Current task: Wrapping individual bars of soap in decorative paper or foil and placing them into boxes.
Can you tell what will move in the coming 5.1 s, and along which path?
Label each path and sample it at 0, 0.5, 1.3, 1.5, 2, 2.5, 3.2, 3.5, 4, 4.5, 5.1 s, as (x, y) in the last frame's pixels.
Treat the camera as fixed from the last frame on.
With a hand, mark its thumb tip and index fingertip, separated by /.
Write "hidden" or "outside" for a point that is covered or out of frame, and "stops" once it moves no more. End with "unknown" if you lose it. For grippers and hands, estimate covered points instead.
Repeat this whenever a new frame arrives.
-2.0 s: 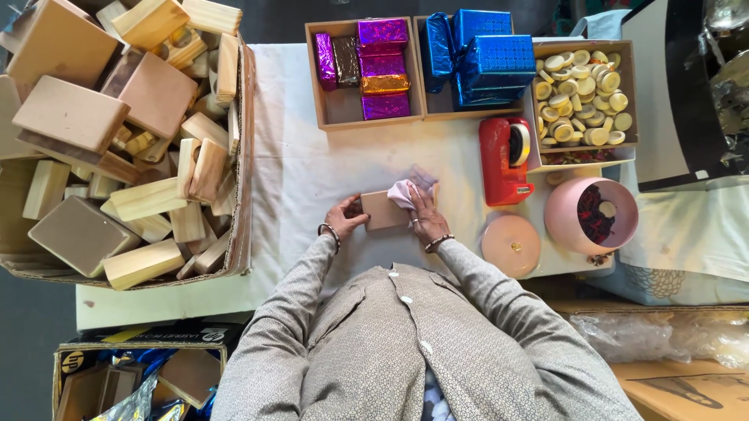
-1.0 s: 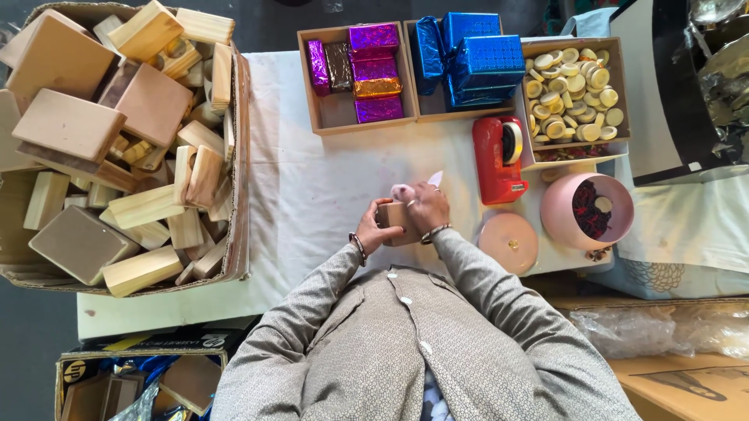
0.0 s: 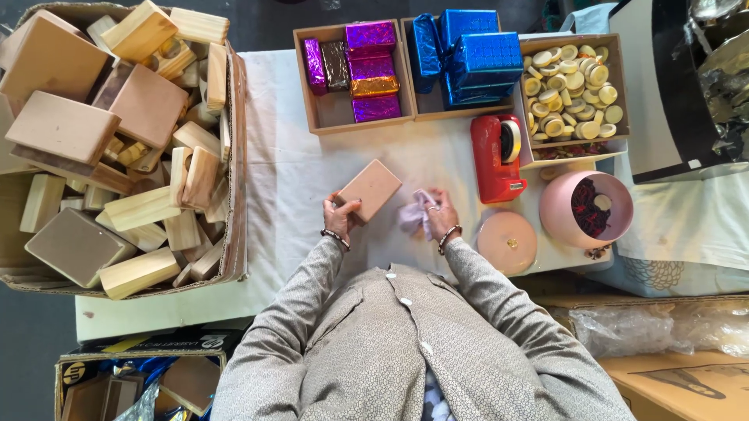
small hinged wooden box: (370, 191) (390, 209) (386, 214) (390, 212) (390, 209) (405, 221) (393, 216) (391, 212) (394, 211) (398, 214) (405, 216)
pale pink cloth: (417, 213) (432, 211) (388, 191) (394, 218) (425, 232) (436, 201) (405, 191) (401, 206) (405, 193) (429, 212) (393, 213)
left hand: (356, 201)/(339, 191) (387, 224)/(379, 219) (385, 231)/(379, 221) (386, 232)/(380, 220) (392, 226)/(387, 220) (390, 233)/(386, 208) (388, 225)/(383, 216) (384, 218)/(385, 216) (376, 212)/(381, 212) (389, 219)/(382, 211) (398, 234)/(390, 222)
right hand: (428, 202)/(431, 189) (434, 216)/(429, 204) (384, 204)/(380, 184) (395, 232)/(391, 211) (430, 214)/(417, 214) (423, 210)/(419, 196) (398, 198)/(396, 180) (397, 212)/(397, 190) (403, 200)/(402, 179) (428, 220)/(433, 197) (390, 219)/(389, 204)

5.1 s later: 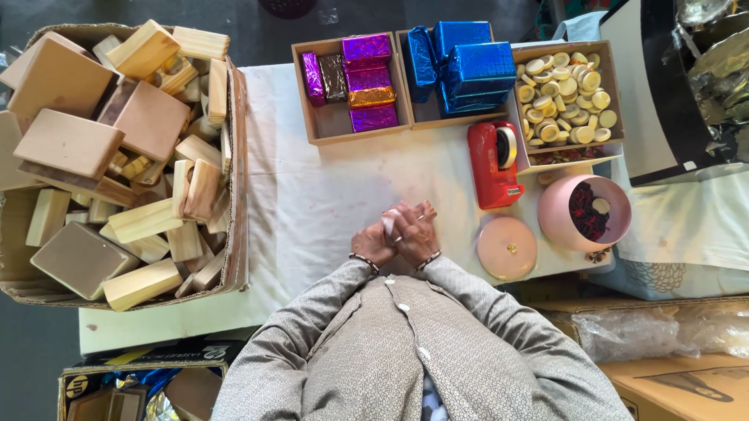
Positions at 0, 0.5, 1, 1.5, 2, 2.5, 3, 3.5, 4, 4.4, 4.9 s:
small hinged wooden box: (404, 225) (406, 221) (402, 223) (400, 216) (390, 220) (390, 234) (400, 227) (395, 227) stops
pale pink cloth: (391, 221) (428, 195) (414, 196) (427, 221) (407, 216) (394, 223) (433, 199) (405, 200) (399, 204) (407, 206) (464, 202)
left hand: (397, 242)/(388, 231) (401, 241)/(395, 219) (401, 243)/(391, 220) (388, 225)/(388, 220) (398, 237)/(386, 205) (399, 247)/(387, 220) (396, 237)/(382, 217) (378, 224)/(381, 226) (364, 213)/(383, 224) (363, 213)/(380, 225) (383, 234)/(377, 222)
right hand: (388, 227)/(387, 212) (426, 197)/(424, 190) (412, 196)/(412, 189) (432, 197)/(421, 200) (399, 235)/(402, 205) (394, 228)/(392, 218) (433, 198)/(434, 198) (401, 208)/(402, 190) (393, 220)/(389, 199) (392, 232)/(392, 207) (446, 214)/(448, 199)

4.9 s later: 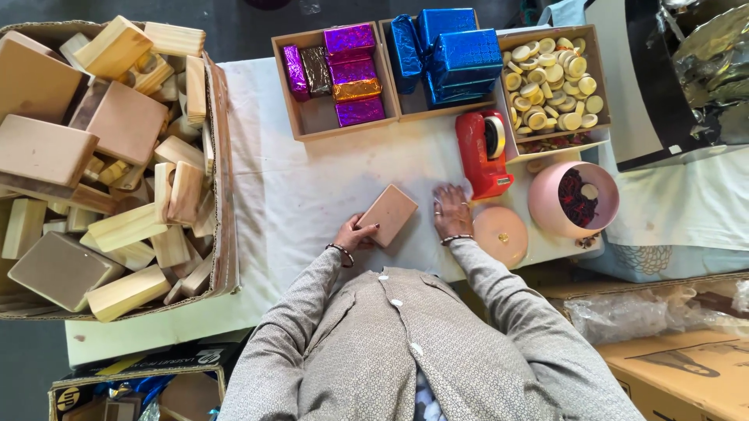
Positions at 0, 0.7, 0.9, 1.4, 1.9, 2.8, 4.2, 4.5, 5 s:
small hinged wooden box: (387, 215) (379, 216) (382, 211) (382, 217) (383, 220) (380, 223) (392, 189) stops
left hand: (376, 226)/(370, 215) (346, 196)/(364, 205) (360, 210)/(352, 191) (371, 214)/(355, 194) (373, 218)/(357, 199) (378, 228)/(376, 208) (367, 219)/(366, 210) (348, 217)/(349, 220) (346, 218)/(349, 220)
right hand: (439, 204)/(441, 189) (395, 226)/(401, 192) (398, 217)/(404, 194) (402, 217)/(400, 207) (403, 220)/(400, 211) (398, 227)/(392, 206) (417, 172)/(418, 159) (445, 212)/(447, 196) (446, 218)/(446, 195)

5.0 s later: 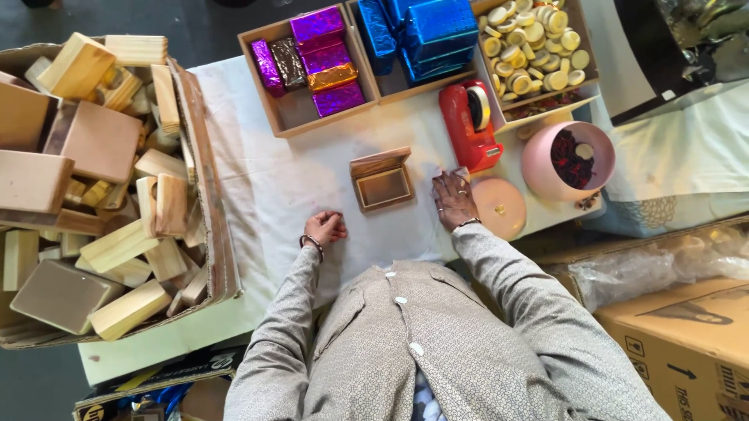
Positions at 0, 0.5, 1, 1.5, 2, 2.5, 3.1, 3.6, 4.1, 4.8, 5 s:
small hinged wooden box: (382, 181) (382, 181) (382, 181) (382, 181) (382, 181) (382, 181) (382, 181) (376, 190) (372, 195) (367, 202) (367, 205)
small round cream discs: hidden hidden hidden (525, 87) (390, 190) (377, 197) (377, 198) (377, 201) (377, 201) hidden hidden
left hand: (337, 213)/(341, 215) (338, 215)/(342, 216) (340, 222)/(341, 219) (337, 231)/(339, 228) (358, 229)/(360, 225) (339, 232)/(338, 225) (378, 218)/(366, 202) (357, 203)/(349, 199) (369, 208)/(358, 187) (369, 226)/(363, 212) (357, 205)/(355, 205)
right hand: (438, 202)/(435, 179) (448, 199)/(447, 187) (528, 85)/(530, 74) (518, 88)/(525, 72) (394, 195)/(391, 180) (397, 187)/(396, 180) (394, 220)/(385, 198) (396, 194)/(393, 180) (395, 195)/(396, 179) (398, 215)/(398, 207) (373, 217)/(374, 198)

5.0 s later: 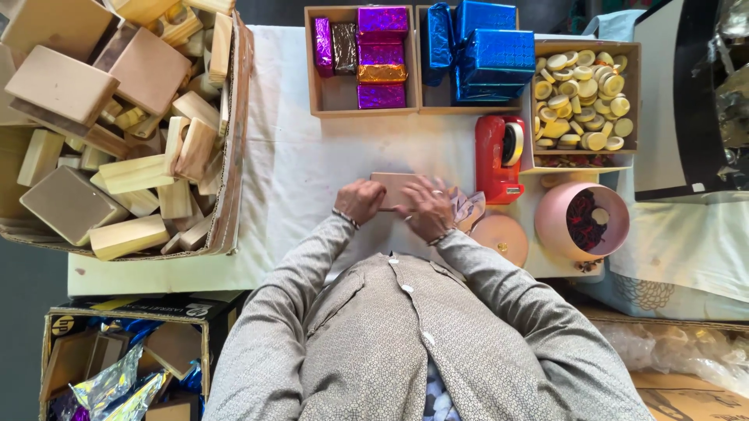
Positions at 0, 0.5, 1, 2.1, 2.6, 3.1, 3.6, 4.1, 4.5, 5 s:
left hand: (383, 192)/(381, 192) (389, 175)/(388, 175) (364, 161)/(359, 156) (296, 77)/(295, 78) (430, 132)/(439, 118) (466, 280)/(501, 240) (513, 238)/(511, 209) (530, 294)/(531, 289) (473, 214)/(515, 186) (435, 213)/(444, 186)
right hand: (397, 207)/(404, 189) (342, 247)/(308, 211) (350, 190)/(331, 165) (311, 310)/(331, 312) (346, 211)/(349, 206) (361, 228)/(362, 217) (412, 153)/(421, 145) (462, 60)/(459, 65) (387, 134)/(384, 130) (420, 210)/(423, 183)

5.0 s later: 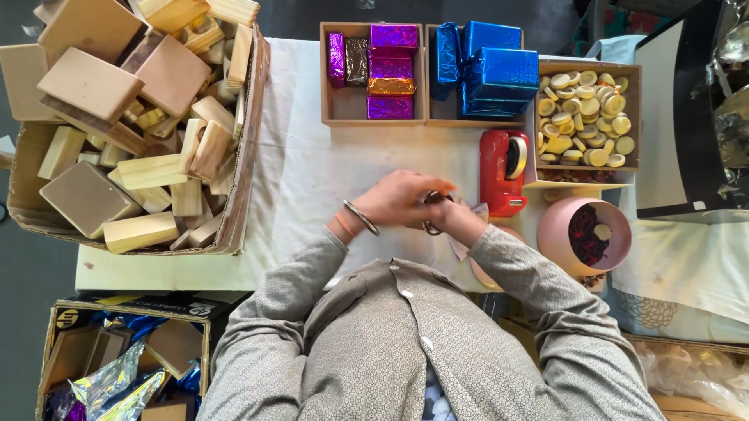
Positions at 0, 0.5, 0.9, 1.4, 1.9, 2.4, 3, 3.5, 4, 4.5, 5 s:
left hand: (437, 221)/(446, 195) (416, 230)/(420, 208) (418, 242)/(424, 222) (361, 264)/(352, 235) (342, 250)/(336, 214) (349, 237)/(337, 202) (386, 221)/(387, 175) (362, 231)/(325, 204) (364, 229)/(329, 202) (238, 288)/(232, 284) (172, 367)/(157, 381)
right hand: (423, 218)/(425, 192) (353, 285)/(317, 249) (347, 303)/(308, 262) (370, 270)/(333, 246) (406, 223)/(401, 180) (405, 207)/(400, 163) (412, 216)/(407, 181) (406, 208)/(399, 179) (411, 204)/(405, 175) (426, 194)/(419, 164) (430, 195)/(430, 159)

